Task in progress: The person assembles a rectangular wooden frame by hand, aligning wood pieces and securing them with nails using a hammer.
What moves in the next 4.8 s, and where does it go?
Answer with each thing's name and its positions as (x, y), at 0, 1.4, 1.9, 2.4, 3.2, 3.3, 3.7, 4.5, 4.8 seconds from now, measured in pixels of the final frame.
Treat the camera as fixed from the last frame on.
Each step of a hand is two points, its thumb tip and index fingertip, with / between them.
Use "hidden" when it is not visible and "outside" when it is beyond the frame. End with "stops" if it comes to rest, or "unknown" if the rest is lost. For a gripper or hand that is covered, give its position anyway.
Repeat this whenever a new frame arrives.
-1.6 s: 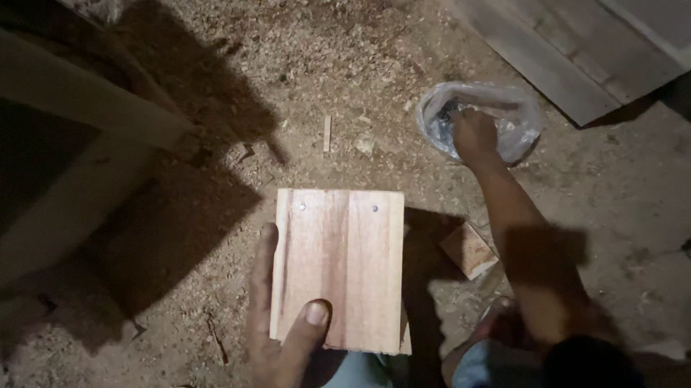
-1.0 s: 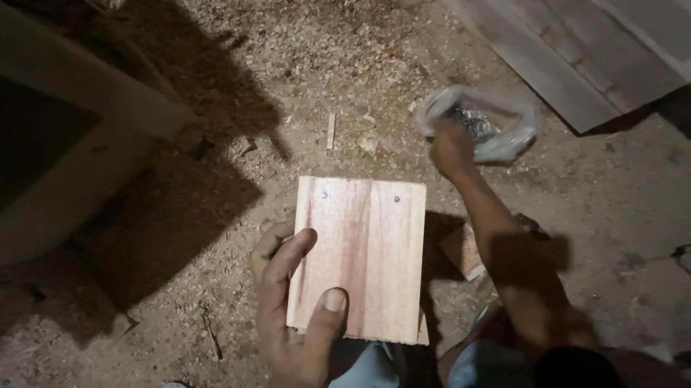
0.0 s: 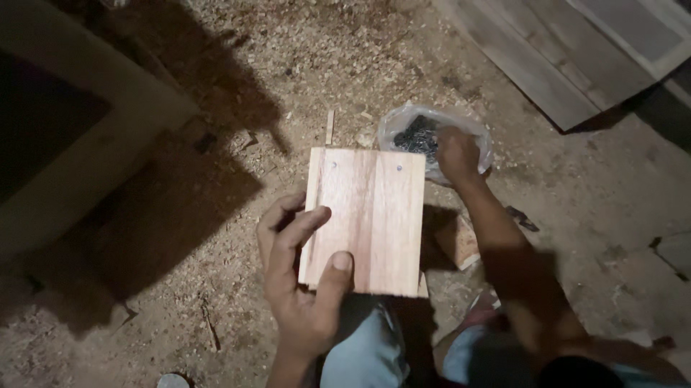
wooden box frame: (364, 223) (370, 326) (370, 326) (370, 326) (371, 276) (370, 273) (378, 255) (363, 230) (367, 234)
hammer with wooden handle: (518, 221) (518, 221) (518, 221) (496, 233) (577, 206) (588, 243) (649, 250) (513, 201) (452, 221)
left hand: (344, 258)/(323, 214) outside/(413, 386) (368, 341)/(370, 329) (385, 301)/(383, 288) (396, 324)/(391, 313) (401, 325)/(393, 314) (405, 322)/(399, 314) (271, 226)/(290, 213) (330, 205)/(356, 192)
right hand: (442, 138)/(440, 132) outside/(462, 382) (503, 227)/(503, 229) (480, 249)/(477, 253) (568, 278)/(568, 241) (603, 359)/(603, 301) outside/(536, 336) (481, 289)/(490, 285) (425, 292)/(420, 276)

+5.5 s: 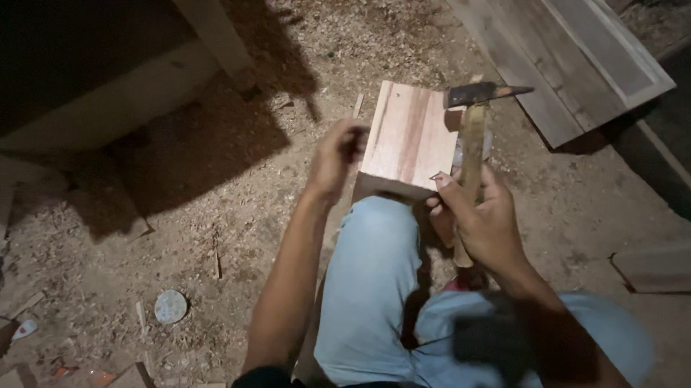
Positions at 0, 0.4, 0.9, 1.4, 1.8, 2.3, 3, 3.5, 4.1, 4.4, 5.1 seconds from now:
wooden box frame: (408, 142) (401, 140) (409, 142) (412, 139) (414, 136) (416, 135) (416, 135) (416, 135) (431, 138) (429, 135) (423, 134)
hammer with wooden handle: (473, 145) (461, 139) (469, 143) (468, 141) (464, 140) (432, 148) (472, 119) (531, 154) (502, 169) (514, 182) (509, 192)
small metal nail: hidden hidden (378, 155) (389, 153) hidden hidden (395, 152) (396, 152) hidden hidden hidden
left hand: (345, 127)/(362, 132) (324, 223)/(327, 212) (370, 158)/(375, 148) (383, 156)/(383, 145) (390, 161)/(388, 144) (394, 159)/(369, 112) (391, 156)/(364, 114) (375, 161)/(351, 88) (416, 195)/(473, 122) (408, 182)/(471, 122) (408, 185)/(456, 119)
right hand: (443, 181)/(444, 175) (435, 179)/(438, 177) (439, 181)/(443, 181) (444, 179)/(447, 168) (446, 179)/(448, 178) (464, 204)/(455, 165) (475, 188)/(482, 136) (488, 187)/(491, 187) (437, 193)/(461, 174) (437, 192)/(459, 178) (439, 188)/(450, 202)

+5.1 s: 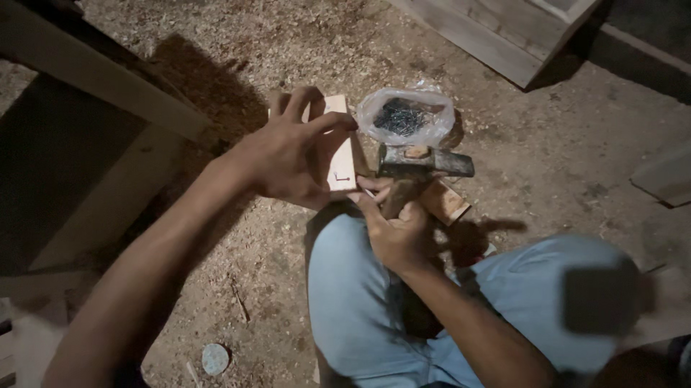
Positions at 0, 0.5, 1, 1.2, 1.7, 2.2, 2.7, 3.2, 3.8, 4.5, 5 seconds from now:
hammer with wooden handle: (410, 181) (413, 181) (389, 207) (388, 200) (393, 198) (370, 158) (367, 169) (365, 178) (359, 179) (393, 181) (418, 197)
left hand: (325, 203)/(350, 128) (340, 199)/(350, 131) (324, 200)/(350, 128) (338, 204)/(352, 131) (345, 200)/(353, 138) (331, 195)/(351, 142) (337, 197)/(352, 146) (336, 198)/(353, 144) (320, 202)/(336, 129) (292, 200)/(307, 195) (281, 108)/(273, 95)
right hand: (358, 195)/(371, 205) (376, 198)/(391, 203) (379, 196)/(377, 209) (375, 195)/(374, 204) (380, 191)/(381, 196) (386, 202)/(389, 180) (428, 200)/(421, 178) (394, 203)/(377, 178) (394, 208)/(364, 174) (404, 210)/(397, 178) (418, 204)/(432, 172)

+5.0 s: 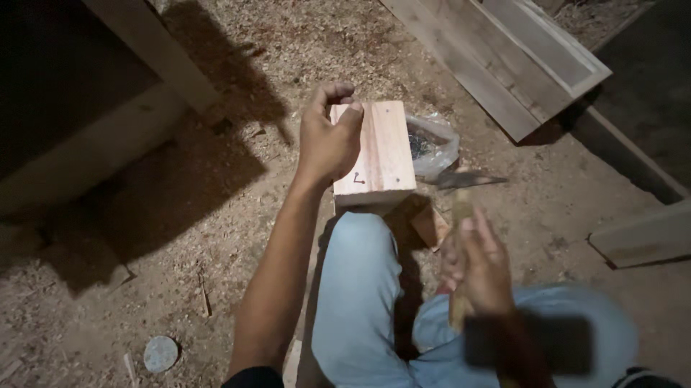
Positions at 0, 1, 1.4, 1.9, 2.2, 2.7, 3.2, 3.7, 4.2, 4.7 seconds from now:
wooden box frame: (374, 157) (368, 157) (362, 171) (362, 180) (359, 179) (364, 176) (375, 175) stops
hammer with wooden handle: (462, 213) (438, 211) (434, 197) (443, 223) (478, 218) (474, 199) (402, 199) (469, 160) (395, 199) (421, 190)
left hand: (361, 103)/(353, 90) (334, 118)/(331, 109) (330, 170)/(310, 131) (337, 175)/(314, 126) (335, 173)/(312, 128) (341, 175)/(350, 188) (352, 176)/(359, 189) (354, 175)/(359, 189) (354, 173)/(359, 189) (353, 175)/(355, 194)
right hand: (468, 219)/(474, 194) (434, 212)/(431, 197) (414, 200)/(408, 208) (447, 222)/(443, 197) (487, 219)/(481, 197) (462, 237)/(466, 196) (460, 243)/(453, 215) (455, 225)/(449, 189) (428, 227)/(423, 205) (425, 235)/(408, 199)

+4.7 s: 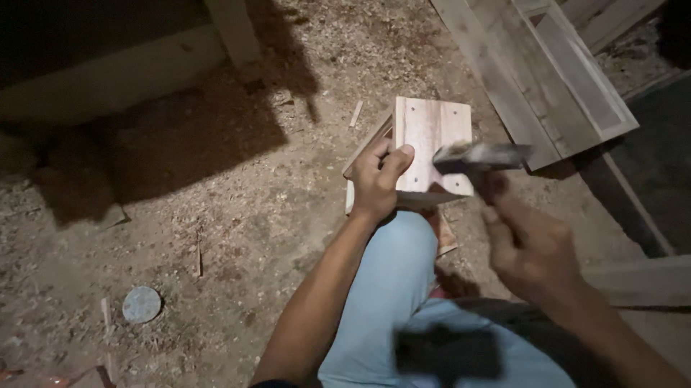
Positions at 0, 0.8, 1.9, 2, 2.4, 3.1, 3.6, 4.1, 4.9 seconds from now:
wooden box frame: (425, 153) (451, 156) (430, 149) (428, 151) (426, 150) (388, 156) (259, 227) (264, 228) (404, 202)
hammer with wooden handle: (486, 175) (570, 185) outside outside (609, 63) (521, 190) (507, 167) (501, 196) (537, 201)
left hand: (407, 150)/(401, 170) (477, 170)/(490, 154) (416, 139)/(423, 134) (412, 138)/(422, 130) (411, 140)/(420, 138) (342, 157)/(352, 152) (141, 224)/(171, 221) (181, 221)/(212, 226) (349, 170)/(376, 172)
right hand: (476, 220)/(473, 180) (558, 210)/(584, 177) (560, 206)/(565, 181) (528, 184)/(531, 164) (558, 159)/(554, 130) (539, 246)/(551, 210) (520, 253)/(521, 244) (523, 250)/(533, 223) (544, 245)/(554, 214)

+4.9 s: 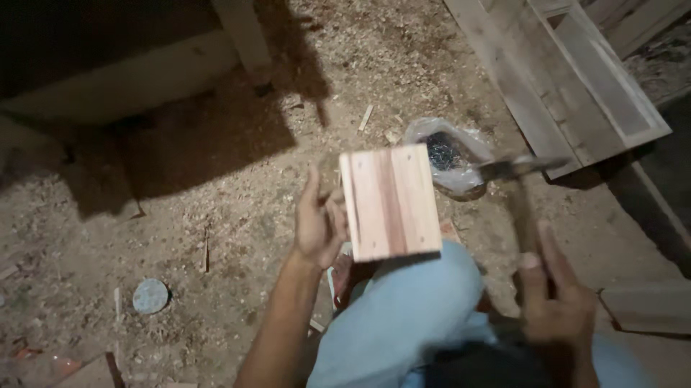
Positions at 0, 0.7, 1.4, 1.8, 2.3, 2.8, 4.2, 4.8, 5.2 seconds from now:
wooden box frame: (389, 205) (413, 62) (430, 121) (431, 124) (430, 133) (445, 120) (443, 138) stops
hammer with wooden handle: (523, 207) (630, 182) (606, 180) (552, 206) (460, 120) hidden (563, 207) (540, 237) (531, 199)
left hand: (333, 173)/(361, 174) (436, 121)/(432, 111) (400, 174)/(411, 158) (404, 178)/(415, 157) (412, 184)/(412, 166) (402, 171)/(418, 150) (459, 196)/(490, 190) (476, 247)/(484, 238) (425, 148)/(426, 142)
right hand: (527, 253)/(542, 220) (612, 234)/(628, 198) (587, 234)/(602, 202) (533, 223)/(529, 230) (453, 139)/(465, 147) (441, 149)/(451, 154) (522, 222)/(525, 234) (491, 243)/(511, 236) (514, 216)/(508, 199)

